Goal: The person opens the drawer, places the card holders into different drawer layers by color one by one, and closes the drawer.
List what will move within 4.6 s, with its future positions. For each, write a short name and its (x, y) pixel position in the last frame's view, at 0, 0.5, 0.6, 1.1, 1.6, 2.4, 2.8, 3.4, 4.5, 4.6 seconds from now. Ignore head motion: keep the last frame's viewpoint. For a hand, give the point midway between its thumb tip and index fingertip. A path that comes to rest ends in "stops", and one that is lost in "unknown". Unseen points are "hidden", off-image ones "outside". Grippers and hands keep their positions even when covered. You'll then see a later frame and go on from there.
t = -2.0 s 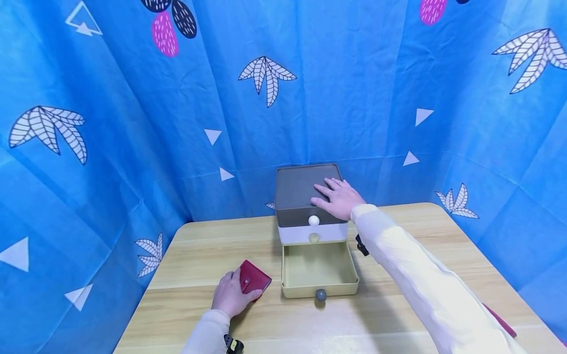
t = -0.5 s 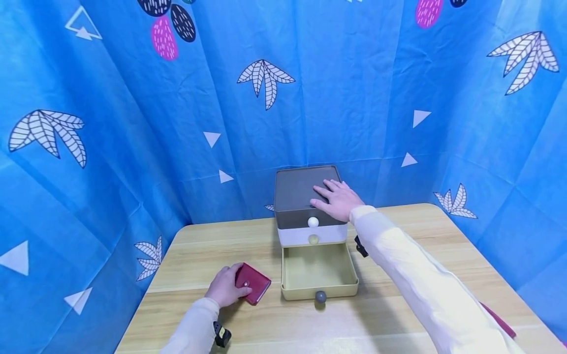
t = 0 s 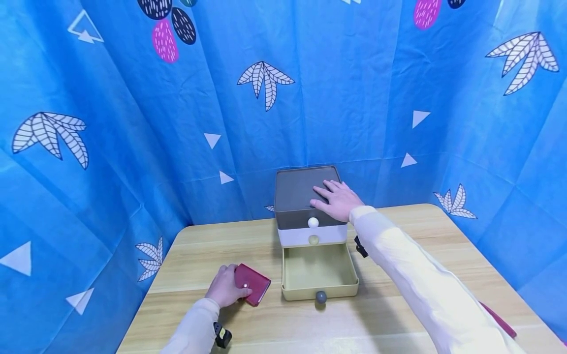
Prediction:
red card holder: (252, 284) (251, 284) (251, 284) (253, 289) (253, 290) (253, 284) (252, 278) (256, 267) (283, 265) (286, 265)
left hand: (241, 279) (242, 275) (243, 274) (245, 282) (245, 286) (243, 281) (241, 277) (243, 267) (273, 264) (275, 264)

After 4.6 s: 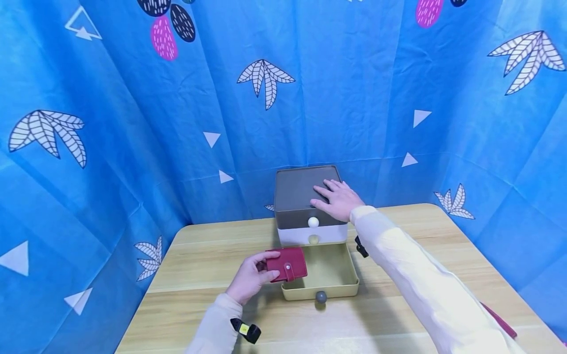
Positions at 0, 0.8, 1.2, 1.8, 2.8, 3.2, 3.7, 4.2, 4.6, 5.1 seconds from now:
red card holder: (286, 265) (302, 262) (307, 263) (317, 262) (320, 262) (323, 259) (327, 256) (330, 255) stops
left hand: (275, 264) (294, 262) (300, 261) (311, 259) (313, 264) (316, 260) (319, 257) stops

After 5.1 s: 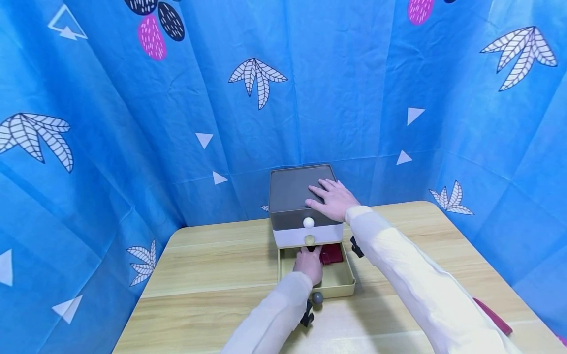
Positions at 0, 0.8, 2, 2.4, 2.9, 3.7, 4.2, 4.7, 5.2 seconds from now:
left hand: (317, 254) (318, 258) (297, 234) (291, 212) (293, 199) stops

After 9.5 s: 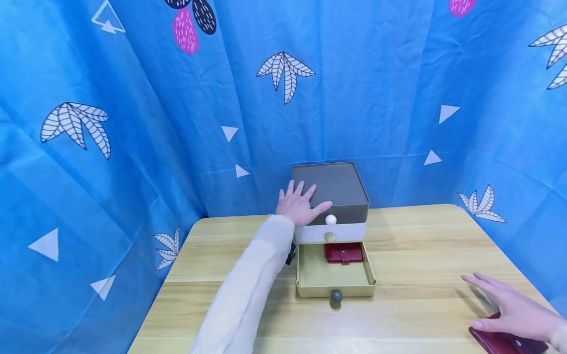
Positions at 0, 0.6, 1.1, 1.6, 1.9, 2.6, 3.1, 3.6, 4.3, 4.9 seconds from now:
red card holder: (505, 339) (503, 339) (499, 336) (475, 319) (461, 310) (440, 293) (427, 282) stops
right hand: (465, 300) (480, 323) (476, 324) (453, 309) (442, 300) (423, 283) (412, 274) (417, 271) (425, 278) (424, 278)

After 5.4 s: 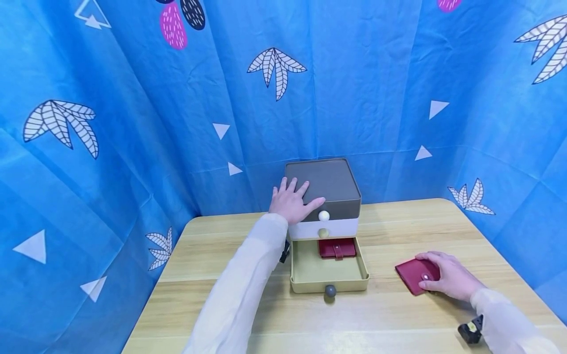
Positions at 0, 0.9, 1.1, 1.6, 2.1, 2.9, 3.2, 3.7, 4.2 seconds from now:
red card holder: (420, 275) (418, 277) (417, 277) (408, 276) (405, 276) (404, 279) (405, 280) (406, 280) (406, 275)
right hand: (415, 271) (413, 271) (411, 270) (403, 269) (402, 270) (405, 276) stops

